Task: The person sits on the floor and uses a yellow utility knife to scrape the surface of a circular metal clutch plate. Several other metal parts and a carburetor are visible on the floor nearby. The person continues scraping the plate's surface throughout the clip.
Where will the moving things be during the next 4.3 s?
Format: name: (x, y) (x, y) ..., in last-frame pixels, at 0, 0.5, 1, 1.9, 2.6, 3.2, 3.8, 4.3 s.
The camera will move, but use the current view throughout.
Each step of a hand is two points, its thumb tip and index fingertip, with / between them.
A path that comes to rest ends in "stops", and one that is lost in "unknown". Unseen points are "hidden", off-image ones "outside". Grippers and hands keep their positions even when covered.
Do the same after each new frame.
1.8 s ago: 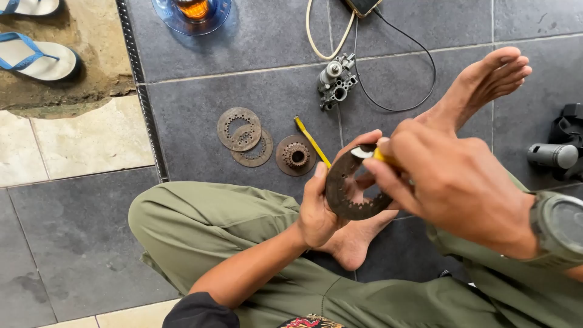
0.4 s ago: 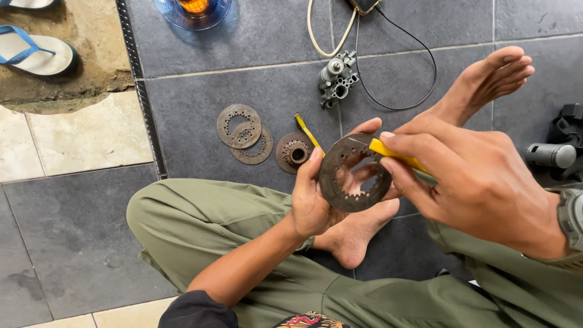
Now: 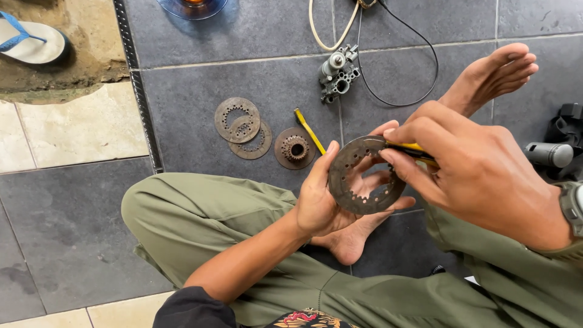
dark toothed metal clutch plate: (367, 175) (369, 181) (369, 185) (369, 187) stops
yellow utility knife: (433, 155) (440, 147) (445, 149) (450, 151) (450, 152) (450, 153) (445, 155) (444, 156)
left hand: (339, 139)/(393, 126) (336, 140)/(395, 133) (336, 144)/(401, 158) (339, 144)/(399, 161) (340, 144)/(401, 165) (341, 146)/(400, 162) (342, 146)/(404, 167) (345, 146)/(406, 170)
right hand: (393, 154)/(397, 140) (395, 149)/(401, 147) (385, 145)/(419, 153) (386, 149)/(419, 158) (386, 147)/(418, 157) (387, 148)/(418, 159) (381, 154)/(414, 163) (381, 152)/(415, 164)

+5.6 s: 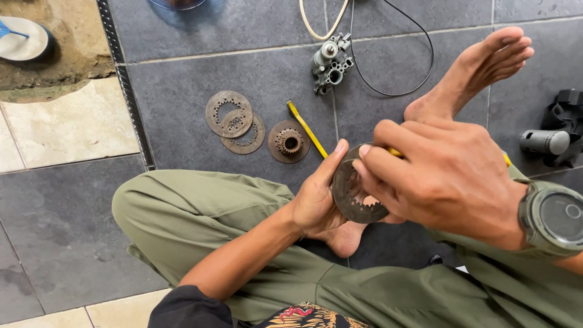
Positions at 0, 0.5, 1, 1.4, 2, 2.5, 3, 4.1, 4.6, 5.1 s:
yellow utility knife: (423, 156) (423, 160) (423, 162) (419, 164) (414, 172) (413, 174) (413, 175) (408, 182) stops
left hand: (346, 142)/(390, 178) (349, 144)/(386, 167) (349, 146)/(383, 170) (348, 143)/(382, 181) (349, 144)/(365, 185) (351, 145)/(362, 187) (350, 146)/(367, 188) (350, 143)/(370, 191) (351, 144)/(351, 194) (350, 144)/(357, 193)
right hand: (364, 157)/(388, 164) (359, 164)/(389, 172) (360, 165)/(389, 173) (355, 169)/(385, 175) (351, 177)/(377, 182) (352, 178)/(379, 183) (350, 176)/(380, 188) (349, 195)/(373, 197) (358, 206)/(365, 196) (354, 212)/(365, 201)

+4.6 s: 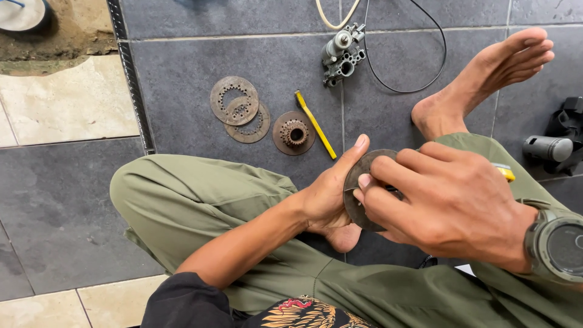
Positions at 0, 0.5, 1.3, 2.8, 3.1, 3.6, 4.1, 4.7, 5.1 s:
yellow utility knife: (426, 180) (424, 182) (423, 182) (424, 161) (420, 167) (421, 165) (420, 167) (427, 159) (442, 138)
left hand: (365, 137)/(361, 188) (363, 137)/(368, 187) (370, 134)/(387, 189) (364, 137)/(385, 199) (364, 139)/(400, 193) (365, 138)/(400, 195) (363, 139)/(397, 195) (367, 139)/(396, 194) (356, 125)/(419, 151)
right hand: (370, 201)/(379, 191) (366, 207)/(379, 196) (363, 206)/(382, 201) (366, 166)/(402, 174) (363, 171)/(394, 179) (363, 169)/(395, 177) (363, 170)/(396, 179) (370, 165)/(398, 172) (396, 149)/(405, 123)

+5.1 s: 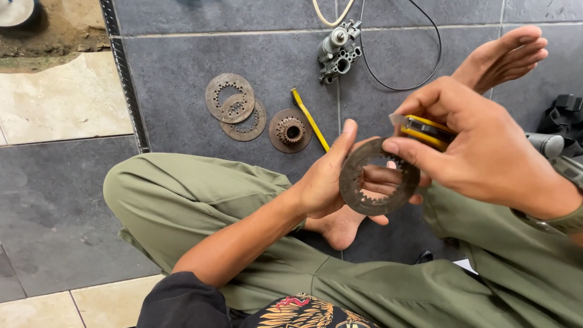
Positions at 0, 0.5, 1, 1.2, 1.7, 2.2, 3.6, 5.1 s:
dark toothed metal clutch plate: (379, 176) (394, 168) (381, 170) (377, 168) (377, 170) (375, 170) (371, 166) (371, 162)
yellow utility knife: (437, 134) (447, 122) (443, 131) (436, 138) (431, 140) (429, 140) (422, 136) (420, 129)
left hand: (352, 121)/(415, 148) (358, 134)/(405, 141) (350, 128)/(413, 143) (347, 126)/(412, 152) (352, 128)/(413, 161) (356, 132)/(402, 167) (352, 125)/(404, 153) (352, 125)/(388, 167)
right hand: (392, 146)/(401, 119) (410, 132)/(422, 104) (396, 136)/(412, 114) (392, 149)/(401, 120) (386, 138)/(407, 138) (376, 143)/(401, 145) (365, 139)/(394, 139) (369, 138)/(398, 139)

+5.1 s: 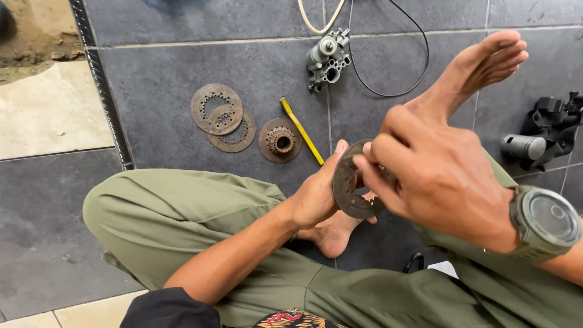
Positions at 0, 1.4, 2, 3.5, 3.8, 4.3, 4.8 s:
dark toothed metal clutch plate: (364, 179) (375, 184) (375, 185) (374, 187) (374, 186) (373, 184) (372, 174)
yellow utility knife: (413, 149) (416, 158) (415, 165) (418, 159) (418, 159) (430, 137) (423, 147)
left hand: (344, 141)/(381, 183) (355, 148)/(402, 171) (357, 150)/(403, 188) (356, 149)/(404, 181) (355, 150)/(403, 180) (349, 142)/(415, 169) (345, 143)/(391, 158)
right hand: (362, 158)/(391, 159) (368, 164)/(392, 166) (366, 166)/(394, 177) (371, 159)/(398, 166) (371, 160)/(399, 165) (397, 139)/(402, 122) (391, 154)/(398, 125)

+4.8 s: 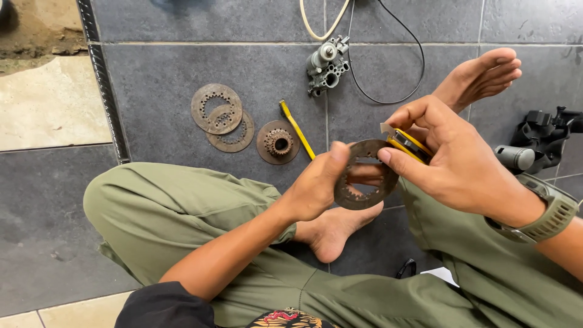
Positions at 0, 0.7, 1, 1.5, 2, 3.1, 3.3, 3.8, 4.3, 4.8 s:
dark toothed metal clutch plate: (367, 175) (361, 177) (363, 186) (363, 190) (362, 192) (362, 191) (361, 192) (362, 191) (362, 192) (365, 195)
yellow utility knife: (416, 149) (428, 149) (410, 170) (402, 170) stops
left hand: (341, 143)/(385, 160) (334, 132)/(395, 137) (333, 136)/(409, 178) (342, 145)/(406, 198) (355, 151)/(404, 204) (351, 150)/(397, 204) (351, 149)/(401, 206) (350, 149)/(403, 210) (349, 150)/(407, 205) (351, 153)/(413, 173)
right hand: (386, 155)/(393, 128) (407, 145)/(410, 122) (381, 173)/(386, 158) (368, 175)/(391, 168) (365, 176)/(381, 169) (366, 172)/(386, 170) (365, 173)/(392, 174) (365, 175)/(391, 177) (365, 177)/(394, 179) (366, 172)/(395, 177)

